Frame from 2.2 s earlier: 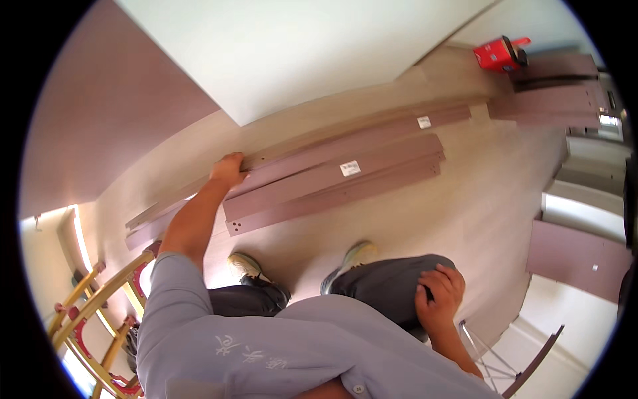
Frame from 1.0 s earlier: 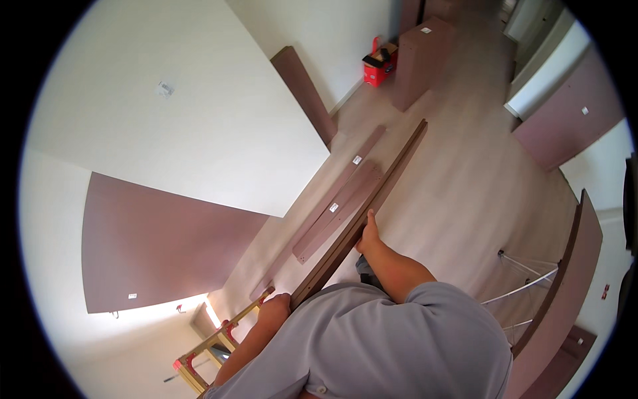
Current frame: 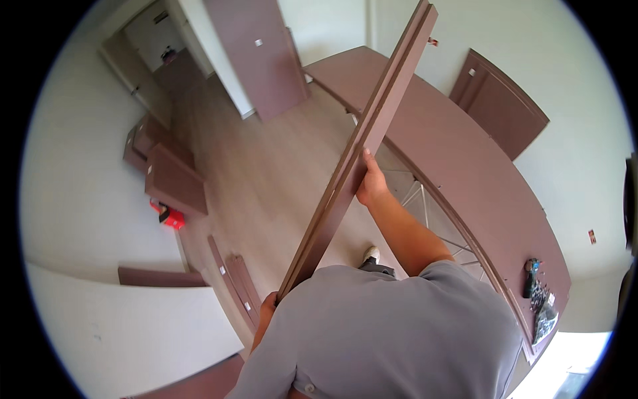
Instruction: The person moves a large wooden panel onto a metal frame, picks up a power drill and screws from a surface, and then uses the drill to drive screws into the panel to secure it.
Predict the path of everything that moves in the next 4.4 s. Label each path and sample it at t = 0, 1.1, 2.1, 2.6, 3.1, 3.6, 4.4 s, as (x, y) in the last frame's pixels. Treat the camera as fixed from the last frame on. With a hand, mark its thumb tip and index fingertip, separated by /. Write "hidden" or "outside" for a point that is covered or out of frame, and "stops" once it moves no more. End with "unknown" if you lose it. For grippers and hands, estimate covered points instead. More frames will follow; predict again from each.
long mauve wooden strip with drilled holes: (349, 180) (422, 136) (427, 111) (424, 119) (425, 121) (421, 115) (399, 131)
long mauve wooden strip with white label: (341, 175) (427, 123) (429, 100) stops
left hand: (291, 304)/(286, 297) (337, 100)/(344, 91) (380, 91)/(390, 79) (378, 95)/(386, 87) (382, 100)/(392, 91) (374, 87)/(383, 82) (337, 116)/(348, 110)
right hand: (367, 152)/(353, 155) (437, 138)/(433, 139) (393, 193)/(391, 202) (403, 180)/(404, 190) (392, 195)/(392, 203) (419, 185)/(419, 192) (476, 175)/(468, 161)

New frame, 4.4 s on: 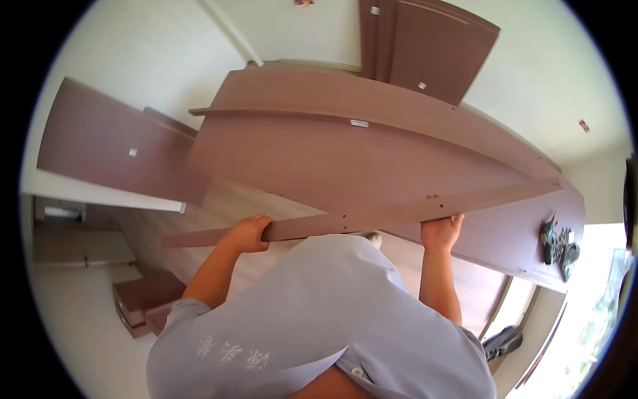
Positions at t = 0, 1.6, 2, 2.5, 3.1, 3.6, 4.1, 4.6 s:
long mauve wooden strip with drilled holes: (344, 220) (267, 224) (293, 224) (331, 210) (317, 200) (327, 205) (336, 215) (364, 222)
left hand: (266, 245)/(270, 224) (275, 289)/(288, 275) (288, 217)/(290, 220) (344, 195)/(347, 195) (328, 189)/(334, 190) (330, 219)/(337, 230) (313, 257)/(317, 263) (321, 250)/(320, 251)
right hand: (462, 212)/(445, 195) (373, 323)/(390, 311) (432, 298)/(435, 287) (473, 266)/(475, 253) (465, 258)/(464, 246) (463, 243)/(464, 233) (457, 251)/(456, 240) (453, 254)/(455, 247)

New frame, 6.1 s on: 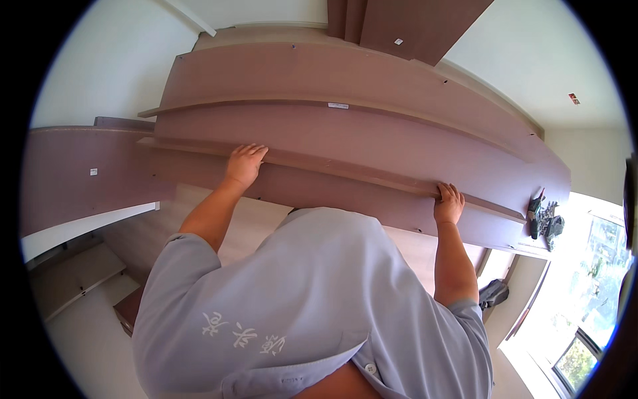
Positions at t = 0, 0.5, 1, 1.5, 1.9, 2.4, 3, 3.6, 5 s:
long mauve wooden strip with white label: (329, 103) (328, 103) (333, 120) (325, 118) (332, 98) (330, 97) (350, 112) (366, 158) (343, 183)
left hand: (261, 162)/(264, 150) (285, 111)/(283, 88) (290, 130)/(288, 105) (275, 128)/(276, 106) (274, 102)/(274, 90) (280, 97)/(273, 92) (264, 112)/(268, 105) (257, 177)/(256, 169) (260, 180)/(256, 162)
right hand: (438, 198)/(439, 185) (419, 211)/(425, 202) (408, 228)/(413, 222) (404, 225)/(409, 218) (403, 226)/(407, 220) (397, 234)/(401, 229) (397, 221)/(401, 216) (444, 151)/(428, 141) (445, 188)/(441, 181)

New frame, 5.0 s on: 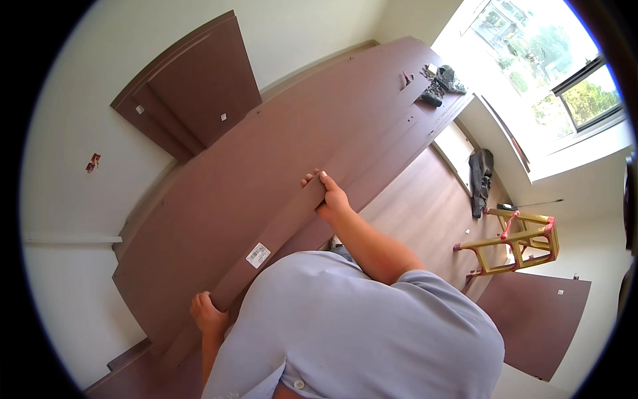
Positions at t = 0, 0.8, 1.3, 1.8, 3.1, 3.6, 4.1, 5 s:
long mauve wooden strip with white label: (262, 250) (306, 276) (329, 292) (292, 270) (271, 272) (270, 269) (275, 264) (281, 260)
left hand: (225, 303)/(210, 295) (270, 324)/(259, 317) (300, 335)/(291, 327) (264, 319)/(251, 307) (235, 330)/(212, 310) (233, 318)/(210, 300) (237, 316)/(213, 299) (219, 330)/(208, 325)
right hand: (322, 173)/(315, 172) (362, 212)/(356, 214) (399, 232)/(394, 235) (370, 214)/(366, 218) (326, 222)/(328, 230) (339, 219)/(330, 204) (342, 218)/(324, 196) (336, 219)/(339, 210)

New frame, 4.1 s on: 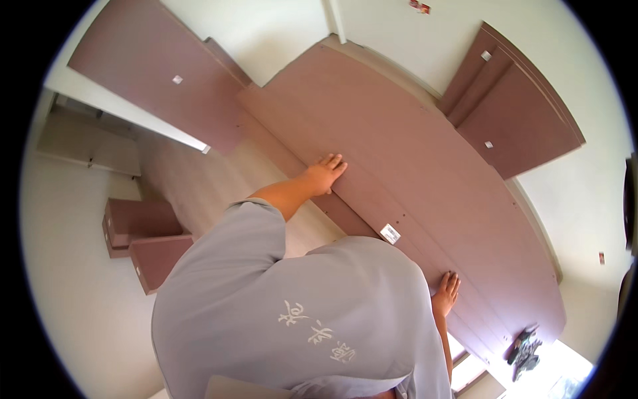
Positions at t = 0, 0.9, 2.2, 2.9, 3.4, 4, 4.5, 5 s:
long mauve wooden strip with white label: (384, 227) (411, 269) outside (282, 390) (288, 353) (287, 356) (293, 360) (293, 360)
long mauve wooden strip with drilled holes and label: hidden hidden (278, 369) (278, 369) (278, 369) (279, 367) (278, 367) (272, 392)
left hand: (327, 189)/(343, 163) (316, 173)/(319, 160) outside (292, 386)/(300, 389) (298, 348)/(293, 348) (296, 345)/(291, 346) (313, 342)/(312, 341) (274, 369)/(275, 362)
right hand: (428, 289)/(449, 272) (440, 292)/(446, 292) (277, 374)/(282, 386) (270, 346)/(270, 350) (267, 315)/(265, 317) (265, 334)/(262, 340) (260, 335)/(258, 338) (243, 338)/(240, 340)

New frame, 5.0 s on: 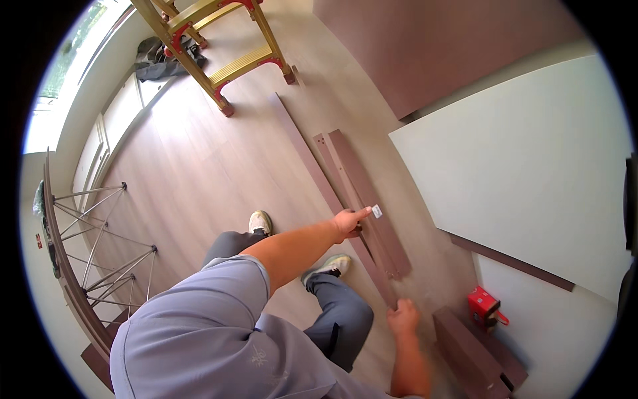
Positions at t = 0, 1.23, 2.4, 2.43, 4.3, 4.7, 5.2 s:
long mauve wooden strip with drilled holes and label: (353, 221) outside outside outside (105, 371) stops
handful of small screws: hidden hidden hidden hidden (59, 229) (61, 230) (66, 314)
right hand: (390, 309)/(398, 308) (170, 379)/(146, 367) (107, 349)/(107, 353) (107, 348)/(107, 351) (62, 236)/(61, 226) (63, 235)/(63, 232) (66, 314)/(67, 316)

